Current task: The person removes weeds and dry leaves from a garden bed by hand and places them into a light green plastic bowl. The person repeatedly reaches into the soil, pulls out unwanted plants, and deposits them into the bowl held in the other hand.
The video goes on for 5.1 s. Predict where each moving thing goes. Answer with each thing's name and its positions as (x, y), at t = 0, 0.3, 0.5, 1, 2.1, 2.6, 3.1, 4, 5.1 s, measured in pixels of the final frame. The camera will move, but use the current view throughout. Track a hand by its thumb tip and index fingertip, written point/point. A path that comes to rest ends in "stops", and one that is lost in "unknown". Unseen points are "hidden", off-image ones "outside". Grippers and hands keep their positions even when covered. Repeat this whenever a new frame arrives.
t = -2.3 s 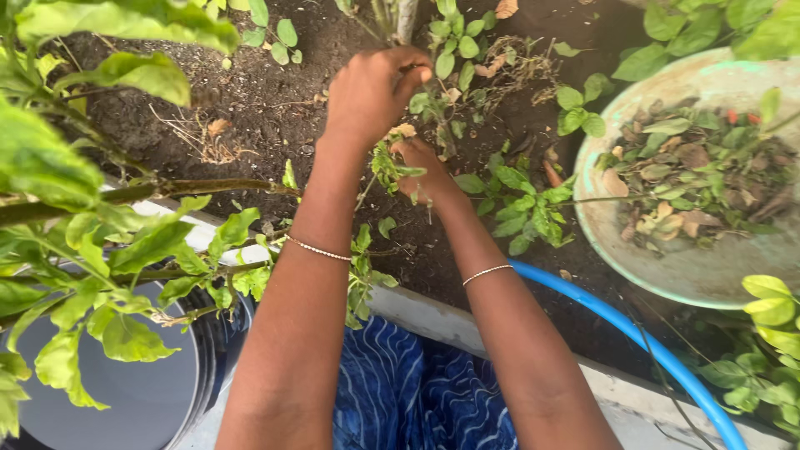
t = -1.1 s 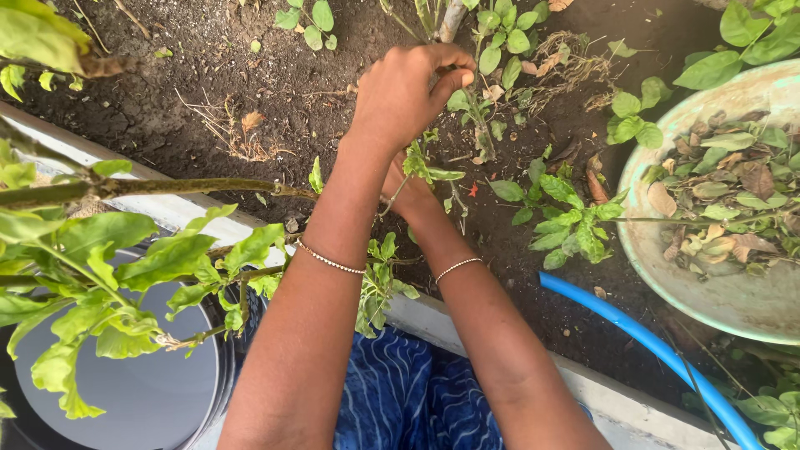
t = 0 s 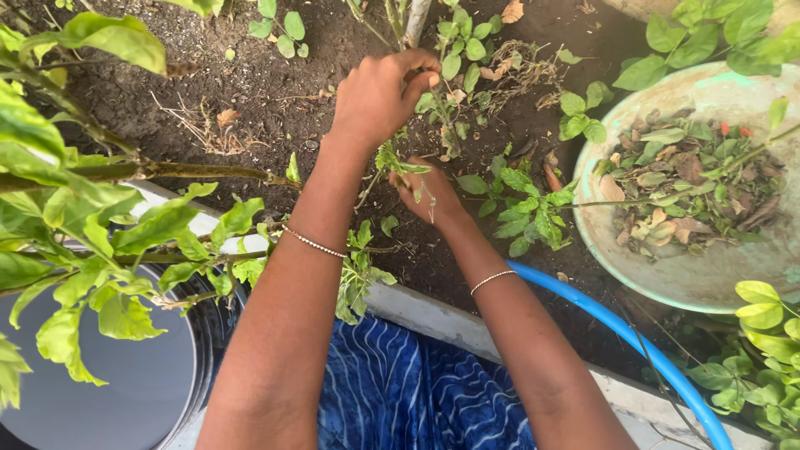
handful of weeds and dry leaves: hidden hidden hidden (388, 208) (569, 247) (708, 225) (668, 228) stops
left hand: (437, 80)/(434, 67) (438, 78)/(434, 66) (439, 79)/(436, 67) (440, 78)/(436, 68) (486, 145)/(496, 132) (596, 226)/(568, 194) (541, 256)/(507, 222) (446, 135)/(448, 104) (437, 81)/(435, 78)
right hand: (404, 189)/(396, 180) (373, 157)/(376, 153) (361, 173)/(359, 161) (386, 230)/(384, 205) (571, 281)/(564, 261) (714, 240)/(737, 222) (742, 243)/(745, 231) (465, 199)/(457, 187) (409, 170)/(413, 150)

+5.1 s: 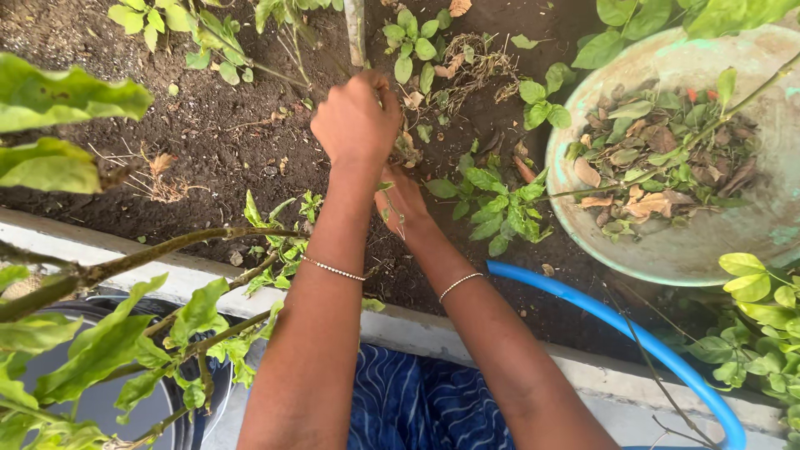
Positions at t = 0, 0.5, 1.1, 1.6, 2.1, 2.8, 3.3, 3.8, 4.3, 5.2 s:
light green plastic bowl: (682, 156) (682, 156) (682, 156) (682, 156) (682, 156) (682, 156) (682, 156) (682, 156) (682, 156) (700, 155)
small bunch of dry leaves and sprigs: hidden hidden hidden hidden hidden hidden (409, 126) (478, 128) (614, 224) hidden
left hand: (384, 89)/(381, 86) (380, 93)/(382, 92) (376, 95)/(373, 95) (369, 93)/(374, 94) (384, 82)/(378, 85) (375, 86)/(369, 87) (377, 84)/(370, 87) (399, 103)/(388, 107) (489, 169)/(463, 159) (642, 239)/(625, 225)
right hand: (375, 183)/(376, 162) (401, 184)/(382, 170) (395, 189)/(388, 180) (419, 197)/(415, 180) (429, 127)/(429, 107) (414, 139)/(383, 107) (412, 134)/(405, 122) (473, 115)/(473, 102) (623, 229)/(612, 210) (710, 238)/(726, 238)

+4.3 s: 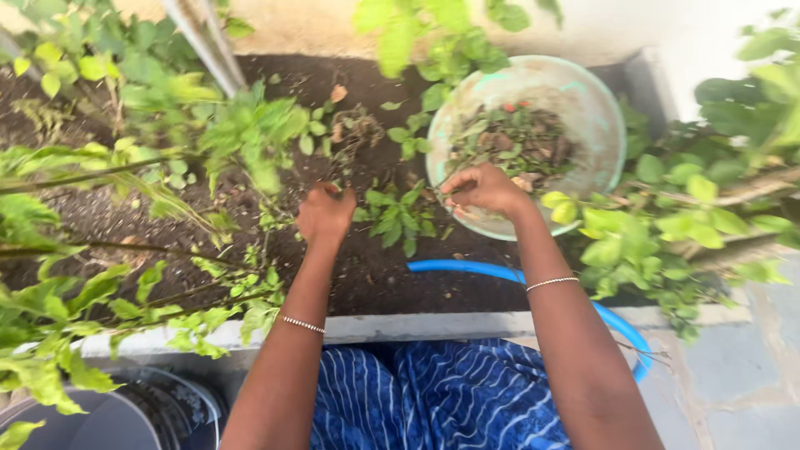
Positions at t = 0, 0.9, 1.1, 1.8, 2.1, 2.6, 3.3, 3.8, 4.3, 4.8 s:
light green plastic bowl: (526, 148) (523, 145) (525, 144) (530, 81) (550, 26) (320, 36) (307, 110) (433, 314) (401, 356) (399, 358)
left hand: (350, 189)/(334, 188) (484, 207)/(475, 202) (477, 208)/(465, 200) (405, 194)/(393, 184) (344, 194)/(282, 158) (247, 203)/(181, 193) (181, 197)/(210, 179) (148, 195)/(195, 184) (169, 200)/(206, 186) (286, 191)/(296, 176)
right hand: (453, 201)/(445, 192) (564, 198)/(576, 194) (575, 198)/(588, 198) (559, 166)/(543, 167) (570, 117)/(558, 120) (418, 152)/(396, 163) (433, 285)/(424, 257) (553, 320)/(541, 307) (505, 346)/(510, 327) (451, 283)/(469, 249)

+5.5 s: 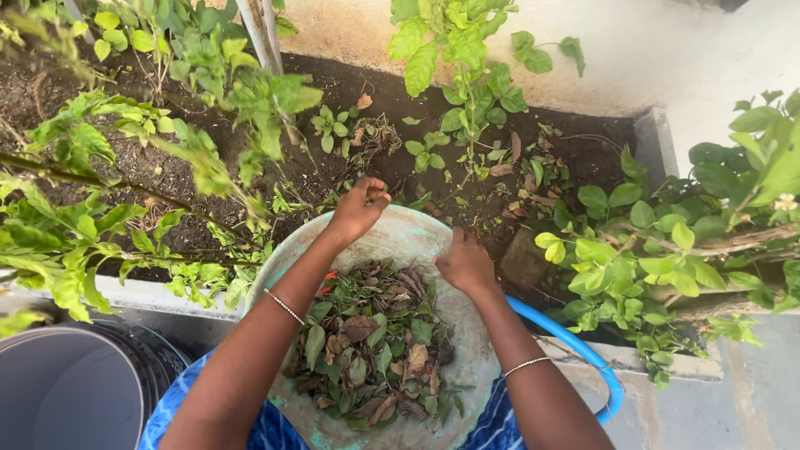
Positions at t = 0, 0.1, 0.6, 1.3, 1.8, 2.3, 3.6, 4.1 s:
light green plastic bowl: (378, 335) (373, 335) (367, 320) (403, 289) stops
green weed leaf: hidden hidden hidden hidden hidden (356, 144) (375, 231) (353, 241)
left hand: (387, 198)/(380, 186) (384, 201)/(375, 186) (365, 199)/(360, 173) (344, 166)/(334, 155) (341, 152)/(331, 132) (344, 172)/(333, 150) (359, 178)/(346, 157) (354, 161)/(332, 123)
right hand: (435, 260)/(458, 232) (431, 259)/(456, 229) (413, 253)/(441, 215) (409, 167)/(424, 173) (361, 169)/(346, 157) (365, 153)/(358, 143) (386, 196)/(367, 199) (374, 123)/(370, 114)

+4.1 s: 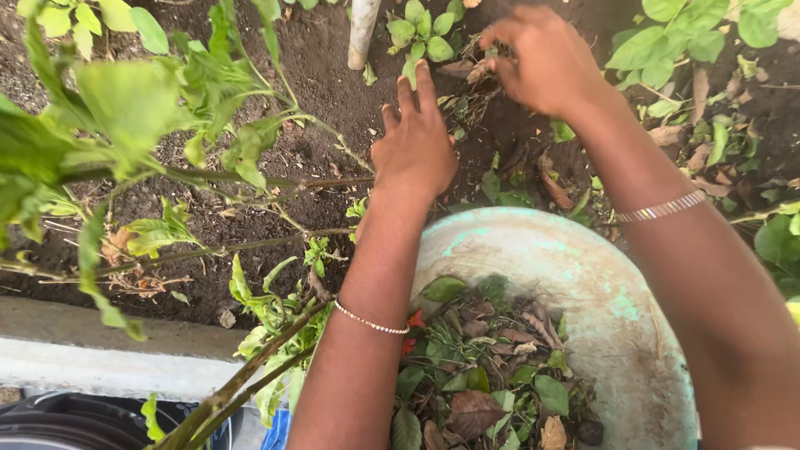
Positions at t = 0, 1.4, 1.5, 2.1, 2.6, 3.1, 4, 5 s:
light green plastic bowl: (525, 347) (525, 347) (525, 347) (525, 347) (525, 347) (482, 399) (481, 362) (481, 362)
clump of dry and green leaves: hidden (449, 76) (451, 76) (476, 53) hidden hidden hidden hidden
left hand: (449, 143)/(414, 62) (438, 167)/(422, 106) (445, 163)/(426, 105) (436, 173)/(430, 147) (397, 180)/(396, 180) (365, 177)/(365, 167) (402, 231)/(396, 178) (408, 229)/(400, 196)
right hand: (495, 65)/(489, 43) (460, 83)/(451, 72) (455, 76)/(451, 74) (486, 65)/(498, 43) (503, 306)/(482, 281) (483, 286)/(512, 254) (403, 168)/(406, 158) (384, 98)/(348, 84)

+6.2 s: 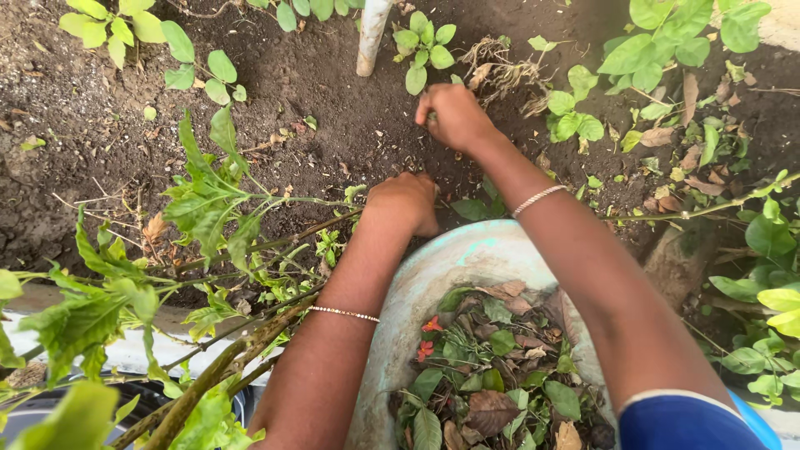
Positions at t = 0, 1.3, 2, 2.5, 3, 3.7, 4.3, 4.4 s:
small bunch of green weeds: (431, 119) hidden hidden hidden hidden (517, 129) (519, 208) (522, 173)
left hand: (428, 232)/(418, 194) (429, 230)/(423, 195) (432, 231)/(426, 190) (436, 239)/(425, 196) (431, 235)/(425, 195) (428, 232)/(426, 191) (492, 214)/(468, 185) (499, 217)/(470, 205)
right hand: (430, 124)/(419, 119) (441, 115)/(434, 90) (440, 171)/(436, 160) (482, 145)/(460, 129) (490, 155)/(484, 149) (497, 140)/(496, 131) (534, 199)/(518, 197) (540, 170)/(522, 167)

